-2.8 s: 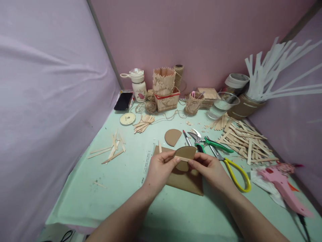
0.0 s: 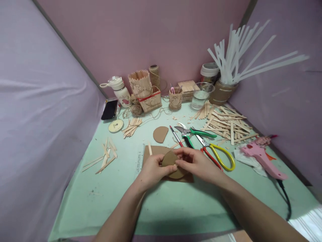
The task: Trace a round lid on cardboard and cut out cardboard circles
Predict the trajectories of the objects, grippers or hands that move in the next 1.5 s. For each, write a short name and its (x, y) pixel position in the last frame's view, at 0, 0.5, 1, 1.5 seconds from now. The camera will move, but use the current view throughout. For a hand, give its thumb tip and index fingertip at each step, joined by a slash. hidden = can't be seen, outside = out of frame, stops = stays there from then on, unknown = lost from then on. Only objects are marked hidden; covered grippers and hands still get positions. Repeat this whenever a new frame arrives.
left hand: (178, 166)/(175, 165) (170, 157)/(165, 153) (172, 162)/(169, 157) (171, 157)/(173, 153)
right hand: (176, 161)/(172, 155) (174, 164)/(179, 155) (173, 170)/(174, 172) (173, 167)/(174, 169)

